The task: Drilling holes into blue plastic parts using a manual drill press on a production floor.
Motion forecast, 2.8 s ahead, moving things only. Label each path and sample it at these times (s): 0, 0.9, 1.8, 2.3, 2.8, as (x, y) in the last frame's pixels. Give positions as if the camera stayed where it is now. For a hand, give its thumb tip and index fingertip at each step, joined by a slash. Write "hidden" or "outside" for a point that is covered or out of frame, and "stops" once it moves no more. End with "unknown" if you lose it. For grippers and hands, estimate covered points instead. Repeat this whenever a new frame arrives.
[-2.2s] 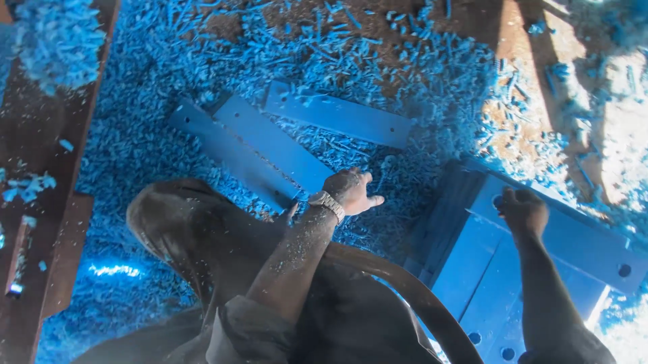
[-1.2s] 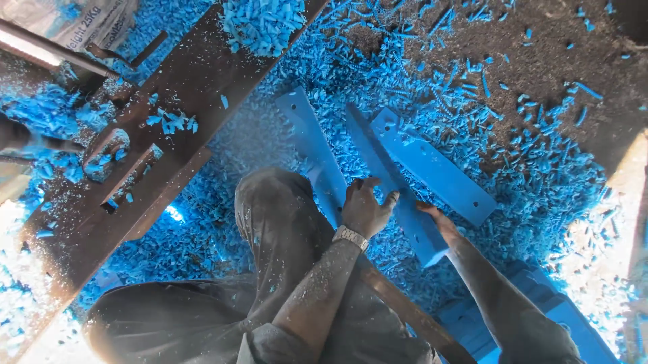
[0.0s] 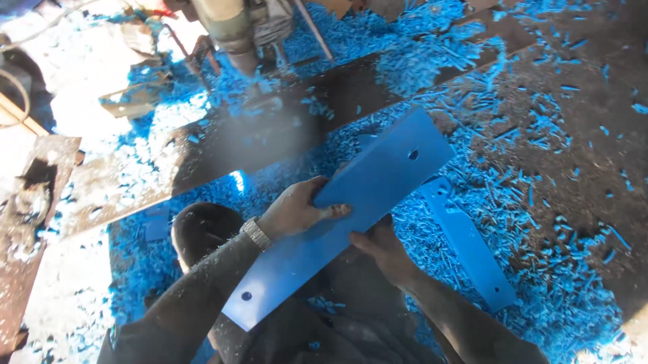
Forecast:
blue plastic plate with two holes: (334, 217) (222, 193) (255, 191) (277, 169) (276, 172)
drill press feed handle: (312, 28) (312, 28) (312, 28) (312, 28) outside
left hand: (352, 210)/(336, 193) (265, 186)/(213, 164) (300, 174)/(265, 133) (323, 141)/(286, 108) (321, 146)/(283, 109)
right hand: (347, 239)/(340, 248) (276, 168)/(271, 151) (407, 79)/(412, 65) unknown

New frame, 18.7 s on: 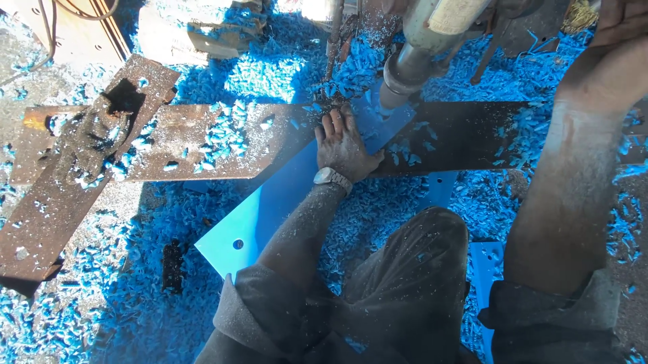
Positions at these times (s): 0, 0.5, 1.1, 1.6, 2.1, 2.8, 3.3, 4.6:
drill press feed handle: hidden (551, 16) (565, 8) (570, 8) (563, 7) (562, 7) (557, 12) (551, 11)

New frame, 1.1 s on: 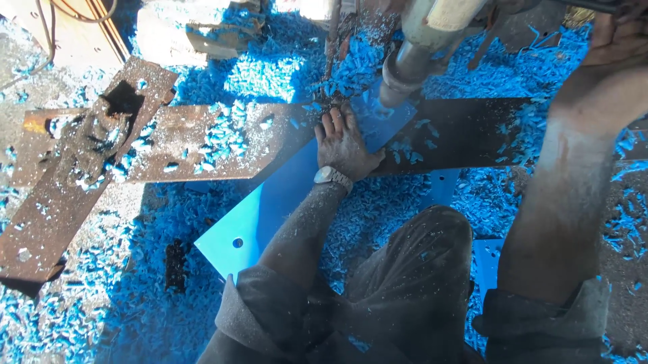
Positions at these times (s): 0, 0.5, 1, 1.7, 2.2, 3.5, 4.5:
drill press feed handle: (567, 8) (572, 8) (565, 7) (564, 7) (558, 12) (553, 11) hidden
right hand: outside/(631, 29) outside/(625, 28) outside/(628, 18) outside/(619, 36) outside/(623, 17) outside/(612, 53) unknown

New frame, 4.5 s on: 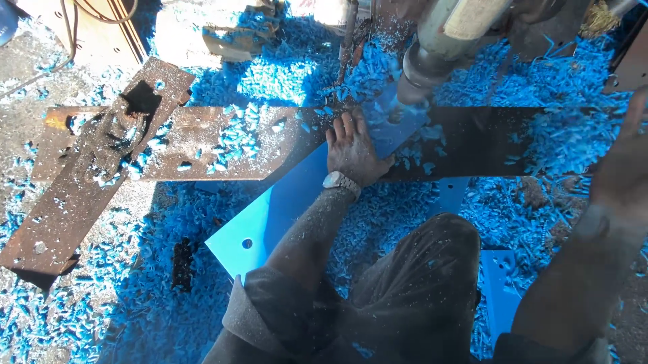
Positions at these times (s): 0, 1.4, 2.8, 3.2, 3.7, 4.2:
blue plastic plate with two holes: (316, 182) (294, 239) stops
left hand: (388, 151)/(355, 107) (370, 238)/(368, 187) stops

